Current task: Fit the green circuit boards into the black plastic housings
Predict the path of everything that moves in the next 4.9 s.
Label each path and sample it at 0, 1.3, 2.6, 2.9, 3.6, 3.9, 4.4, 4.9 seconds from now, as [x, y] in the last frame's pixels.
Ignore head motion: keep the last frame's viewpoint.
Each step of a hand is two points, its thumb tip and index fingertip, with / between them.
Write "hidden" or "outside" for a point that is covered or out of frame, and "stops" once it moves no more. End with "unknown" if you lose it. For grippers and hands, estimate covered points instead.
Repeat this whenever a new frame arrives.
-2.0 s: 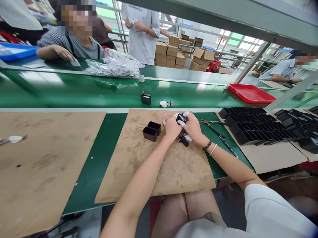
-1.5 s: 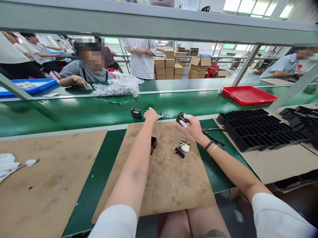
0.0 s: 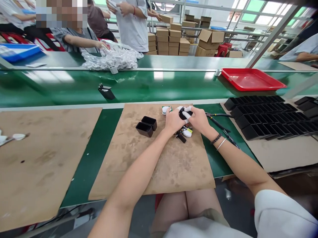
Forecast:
black plastic housing with fitted circuit board: [185, 114] [187, 109] [191, 110] [189, 110] [181, 101] [189, 110] stops
left hand: [187, 118]/[186, 111] [177, 110]/[176, 100] [194, 115]/[183, 104] [193, 113]/[182, 105] [181, 102]/[174, 98] [194, 116]/[186, 101] [195, 116]/[183, 100] [198, 118]/[185, 102]
right hand: [185, 113]/[183, 112] [185, 110]/[187, 104] unknown

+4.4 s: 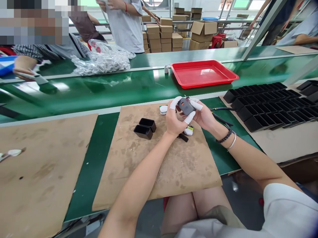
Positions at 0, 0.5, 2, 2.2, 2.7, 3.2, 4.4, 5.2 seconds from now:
black plastic housing with fitted circuit board: [186, 106] [184, 109] [183, 105] [182, 104] [180, 106] [179, 106] [188, 112] [199, 114]
left hand: [195, 113]/[180, 97] [197, 115]/[182, 99] [191, 107]/[180, 101] [173, 97]/[179, 103] [169, 98]/[179, 104] [169, 95]/[178, 105] [186, 118]/[185, 104] [183, 119]/[187, 105]
right hand: [188, 102]/[187, 101] [188, 103]/[187, 102] [207, 114]/[203, 103] [208, 114]/[203, 105] [207, 114]/[204, 106] [212, 110]/[207, 102] [193, 111]/[191, 113] [195, 114]/[191, 115]

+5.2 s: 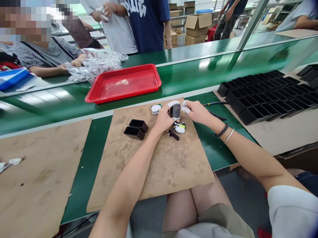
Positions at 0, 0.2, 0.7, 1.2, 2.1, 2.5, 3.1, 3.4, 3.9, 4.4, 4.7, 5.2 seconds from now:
black plastic housing with fitted circuit board: [176, 110] [175, 111] [176, 111] [171, 108] [179, 88] [167, 79] [89, 99] stops
green circuit board with white parts and black cap: [156, 109] [156, 109] [156, 109] [156, 109] [156, 109] [156, 109] [156, 109] [156, 109] [156, 109] [156, 109] [150, 107] [148, 110]
black plastic housing: [139, 126] [139, 126] [139, 126] [139, 126] [139, 126] [139, 126] [139, 126] [138, 117] [178, 108] [177, 110] [177, 109] hidden
left hand: [175, 117]/[178, 103] [176, 117]/[178, 103] [175, 117]/[178, 103] [177, 114]/[172, 98] [183, 108]/[176, 100] [182, 110]/[179, 103] unknown
right hand: [187, 110]/[183, 112] [187, 111]/[182, 111] [186, 111]/[181, 110] [190, 111]/[188, 109] [180, 90]/[182, 82] [170, 86]/[171, 76] [160, 117]/[140, 114] [149, 117]/[135, 112] [187, 109]/[175, 103] [158, 110]/[149, 105] [150, 109]/[142, 106] unknown

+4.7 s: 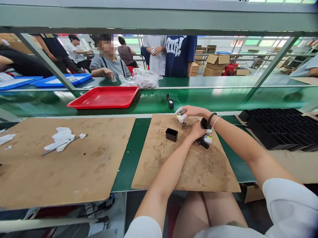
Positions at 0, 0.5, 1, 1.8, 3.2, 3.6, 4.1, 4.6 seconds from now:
green circuit board with white parts and black cap: [181, 118] [180, 120] [178, 122] [217, 118] [227, 114] [225, 115] [222, 117] [220, 117]
black plastic housing: [204, 124] hidden hidden [205, 122] [207, 125] [208, 124] [196, 122] [200, 124]

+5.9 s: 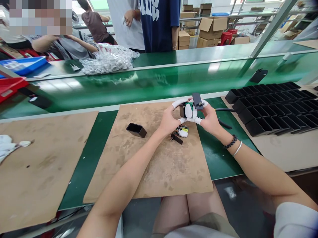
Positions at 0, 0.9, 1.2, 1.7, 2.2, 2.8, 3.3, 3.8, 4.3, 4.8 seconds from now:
right hand: [185, 120]/[190, 104] [185, 119]/[189, 105] [184, 119]/[188, 105] [184, 119]/[187, 104] [186, 117]/[186, 104] [186, 117]/[186, 105] [186, 118]/[185, 106] stops

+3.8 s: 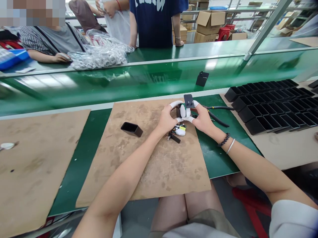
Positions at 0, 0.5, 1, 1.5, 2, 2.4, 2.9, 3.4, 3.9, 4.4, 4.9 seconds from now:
left hand: [183, 119]/[182, 102] [182, 118]/[181, 103] [181, 119]/[182, 103] [181, 119]/[181, 103] [184, 120]/[184, 103] [184, 120]/[183, 103] [184, 120]/[183, 104] [183, 121]/[183, 104] [177, 122]/[183, 105] [179, 121]/[183, 105] [185, 117]/[180, 103]
right hand: [182, 117]/[183, 105] [182, 117]/[183, 104] [183, 117]/[181, 106] [179, 122]/[181, 105] [180, 120]/[183, 107] [181, 120]/[184, 108] [181, 122]/[184, 108] [181, 123]/[183, 108] [180, 124]/[181, 110] [180, 123]/[181, 111] [184, 108]/[190, 90]

